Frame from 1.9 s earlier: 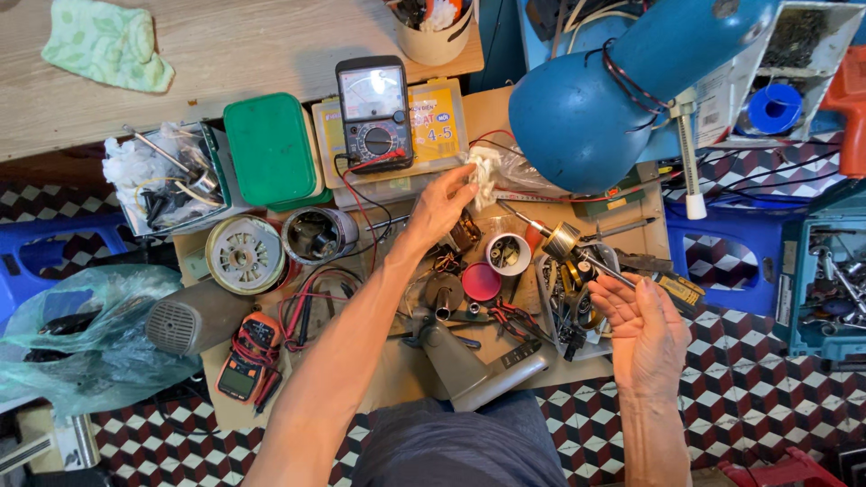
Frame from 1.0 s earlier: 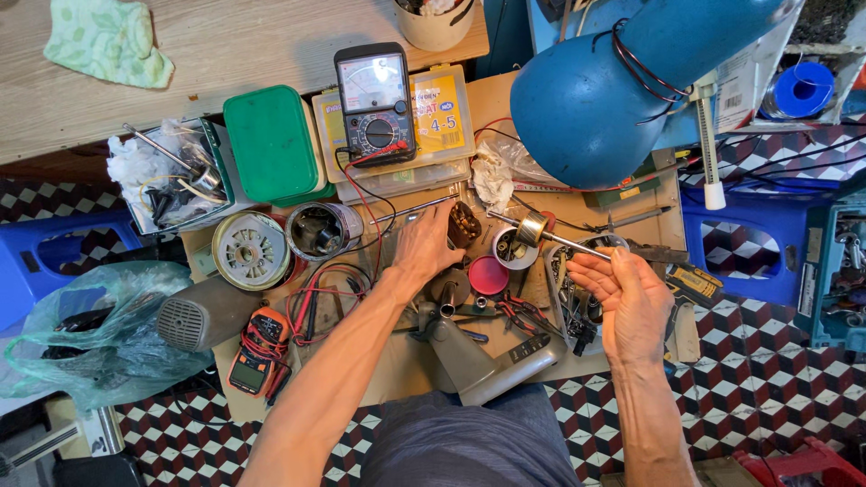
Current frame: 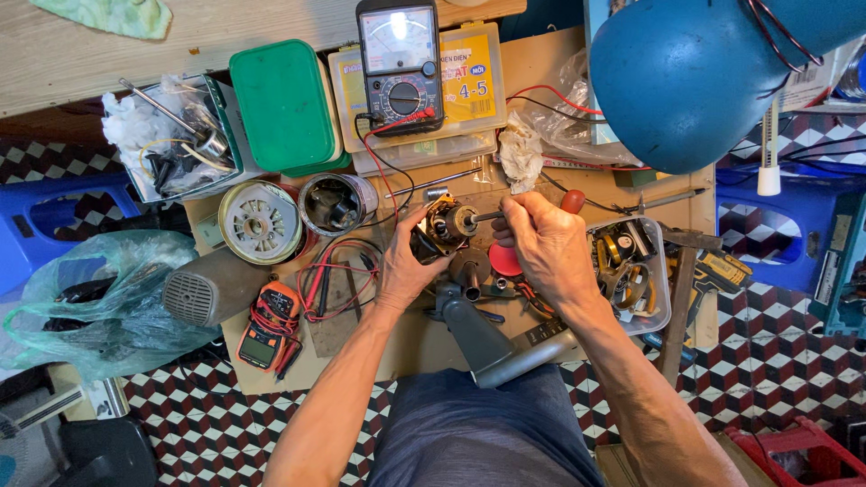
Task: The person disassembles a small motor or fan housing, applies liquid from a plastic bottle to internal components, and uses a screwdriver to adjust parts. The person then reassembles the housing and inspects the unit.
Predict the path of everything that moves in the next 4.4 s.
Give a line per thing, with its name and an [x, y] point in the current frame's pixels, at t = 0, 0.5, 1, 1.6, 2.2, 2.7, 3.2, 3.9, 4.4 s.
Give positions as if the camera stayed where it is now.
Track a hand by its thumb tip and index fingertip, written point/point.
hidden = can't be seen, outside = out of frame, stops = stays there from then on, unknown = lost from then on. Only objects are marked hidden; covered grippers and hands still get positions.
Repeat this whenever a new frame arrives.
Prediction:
metal rotor with shaft: [463, 221] [453, 222] [445, 224] [434, 230] [438, 228] [443, 216] [454, 213] stops
metal motor end cover: [628, 284] [628, 284] [628, 284] [628, 284] [628, 284] [628, 284] [634, 297] [644, 301] [648, 292]
right hand: [508, 203]/[501, 211] [487, 204]/[484, 207] [465, 215]/[469, 211] [447, 214]/[472, 224] [455, 211]/[476, 226] [654, 312]/[648, 311] [630, 297]/[624, 297] [634, 297]/[637, 297] [640, 297]/[640, 296]

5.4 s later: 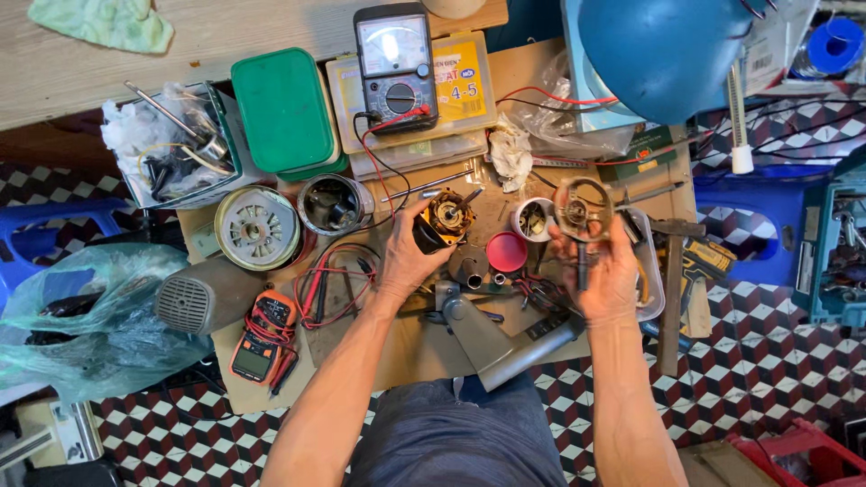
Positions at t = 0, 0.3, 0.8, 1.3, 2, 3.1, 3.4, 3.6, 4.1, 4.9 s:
metal motor end cover: [582, 212] [508, 180] [473, 192] [460, 192] [459, 194] [427, 217] stops
right hand: [619, 213]/[583, 212] [506, 219]/[540, 168] [481, 232]/[507, 164] [477, 232]/[492, 161] [476, 204]/[491, 160] [462, 223]/[465, 207] [463, 221]/[470, 208] [464, 217]/[476, 203] [465, 220]/[476, 209] [523, 148]/[517, 154]

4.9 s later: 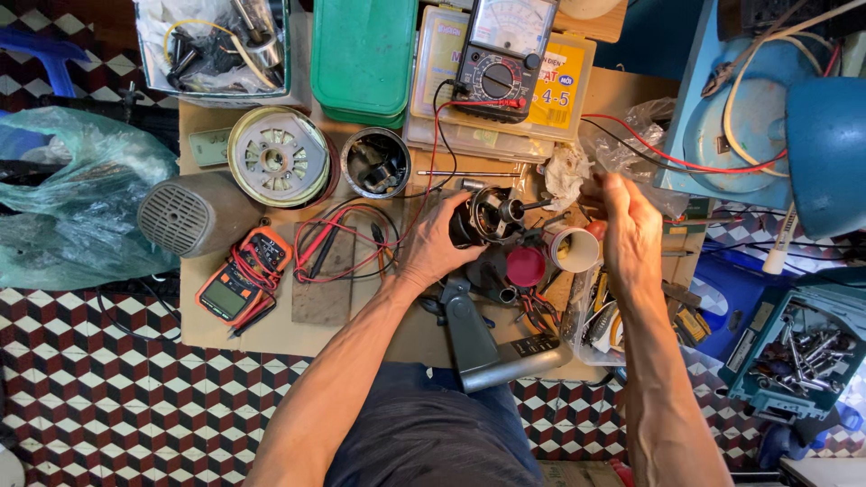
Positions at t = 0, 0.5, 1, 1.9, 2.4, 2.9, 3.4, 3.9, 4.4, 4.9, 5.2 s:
fan motor body with copper windings: [470, 223] [473, 216] [483, 238] [491, 248] [491, 249] [507, 240] [499, 236] [485, 242] [473, 250] stops
metal rotor with shaft: hidden hidden hidden [591, 230] [584, 233] [604, 240] [598, 230] [579, 234] [560, 231] [555, 234] [557, 252]
metal motor end cover: [494, 212] [495, 199] [504, 218] [540, 242] [542, 242] [556, 240] [545, 234] [529, 239] [523, 239] [520, 242] [520, 247]
left hand: [482, 247]/[465, 193] [492, 243]/[458, 185] [503, 263]/[460, 214] [525, 291]/[510, 247] [416, 256]/[417, 244] [464, 307]/[458, 291] [495, 290]/[495, 270] [463, 290]/[465, 278] [414, 309]/[409, 290] [429, 312]/[422, 297] [410, 276]/[422, 288]
right hand: [617, 181]/[595, 179] [558, 245]/[563, 219] [556, 216]/[522, 218] [568, 227]/[547, 214] [572, 237]/[538, 216] [585, 237]/[564, 220] [575, 231]/[555, 206] [556, 230]/[541, 215] [542, 225]/[514, 211] [541, 229]/[506, 216] [545, 242]/[516, 223]

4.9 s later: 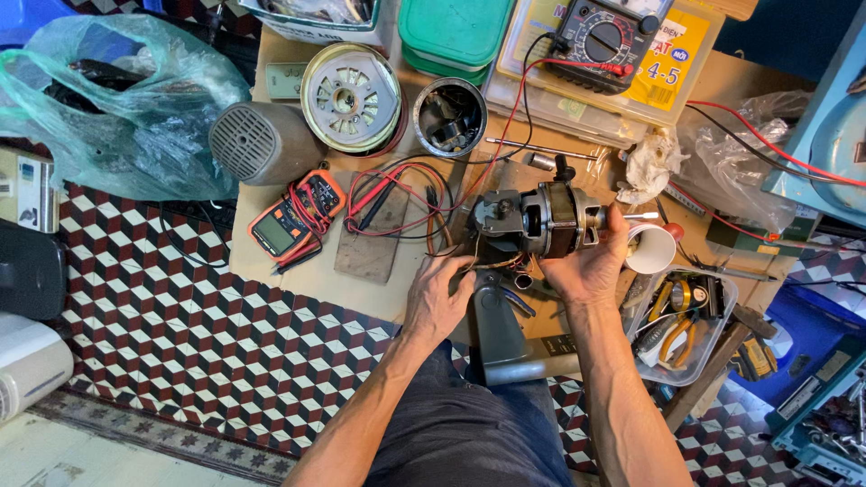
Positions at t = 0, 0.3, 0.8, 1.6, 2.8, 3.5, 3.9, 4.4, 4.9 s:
fan motor body with copper windings: [528, 221] [527, 217] [550, 223] [554, 221] [539, 208] [541, 212] [539, 208] stops
metal rotor with shaft: [631, 216] [627, 237] [642, 249] [633, 270] [619, 251] [617, 252] [614, 250] stops
metal motor end cover: [587, 219] [586, 225] [602, 237] [598, 248] [582, 230] [582, 233] [580, 229] stops
left hand: [471, 274]/[467, 258] [460, 231]/[468, 249] [507, 197]/[510, 200] [540, 200]/[546, 203] [536, 192]/[542, 192] [541, 200]/[538, 190] [538, 198]/[534, 193] [534, 191]/[535, 188] [530, 194]/[527, 183]
right hand: [615, 207]/[577, 189] [617, 222]/[586, 199] [633, 239]/[593, 204] [622, 244]/[591, 217] [610, 227]/[547, 226] [610, 230]/[551, 225] [605, 228]/[546, 225] [611, 225]/[553, 217] [602, 222]/[540, 222]

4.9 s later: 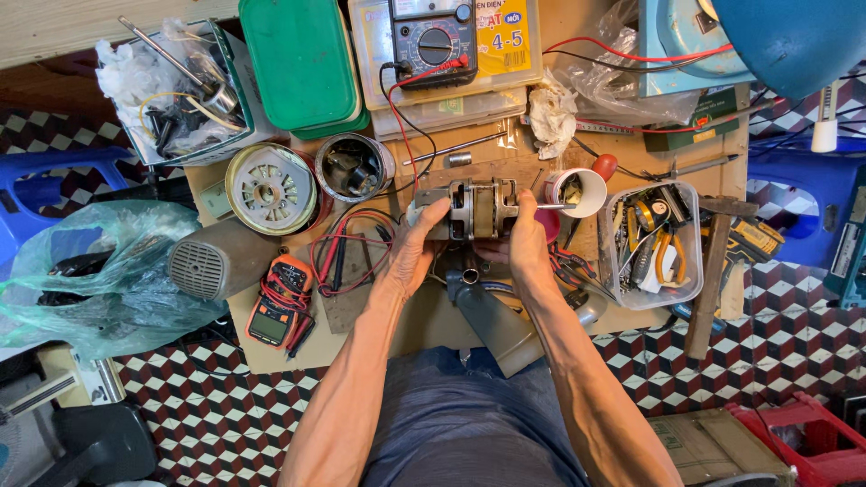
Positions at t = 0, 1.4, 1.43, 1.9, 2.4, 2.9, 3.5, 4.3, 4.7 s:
fan motor body with copper windings: [461, 211] [493, 185] [493, 186] [496, 196] [500, 199] [499, 200] [502, 210] [454, 192] [473, 197]
metal motor end cover: [506, 208] [531, 204] [531, 205] [531, 216] [534, 217] [532, 216] [537, 225] [497, 201] [510, 213]
left hand: [440, 207]/[444, 193] [470, 148]/[475, 163] [468, 149]/[474, 163] [472, 160]/[479, 164] [475, 163]/[486, 174] [473, 165]/[483, 176] [476, 177]/[484, 179] [414, 158]/[453, 168] [438, 158]/[467, 180]
right hand: [529, 193]/[483, 215] [546, 197]/[490, 211] [545, 197]/[489, 212] [545, 211]/[489, 221] [548, 212]/[492, 223] [547, 213]/[493, 223] [548, 214]/[496, 223] [498, 208]/[473, 228] [487, 243]/[536, 181]

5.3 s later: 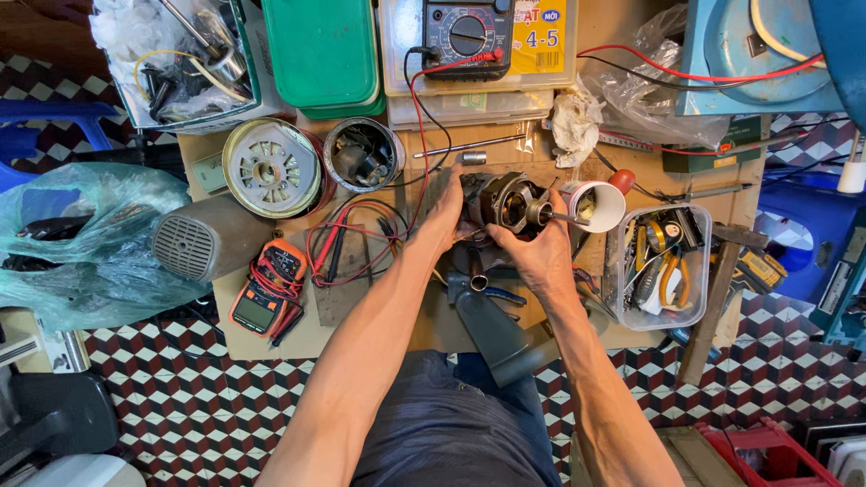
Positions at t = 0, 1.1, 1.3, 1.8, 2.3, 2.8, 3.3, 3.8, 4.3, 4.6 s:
fan motor body with copper windings: [492, 202] [492, 199] [491, 199] [487, 204] [484, 203] [483, 203] [486, 206] [494, 205] [498, 204] [510, 199]
metal rotor with shaft: [562, 218] [566, 200] [560, 205] [551, 221] [547, 223] [547, 221] [561, 223] [509, 205] [521, 208] [540, 198]
metal motor end cover: [525, 208] [527, 196] [521, 197] [518, 207] [514, 209] [513, 208] [531, 215] [554, 223] [646, 237] [654, 260]
left hand: [451, 165]/[466, 181] [503, 234]/[496, 169] [496, 233]/[488, 173] [491, 239]/[483, 184] [488, 247]/[480, 187] [489, 243]/[478, 187] [488, 242]/[477, 185] [491, 241]/[478, 185] [493, 240]/[483, 184] [503, 231]/[498, 175]
right hand: [492, 230]/[548, 190] [493, 214]/[540, 175] [487, 218]/[536, 183] [489, 228]/[549, 190] [483, 223]/[547, 194] [482, 225]/[541, 189] [499, 235]/[555, 191] [521, 245]/[571, 190] [619, 256]/[667, 206] [707, 271]/[653, 241]

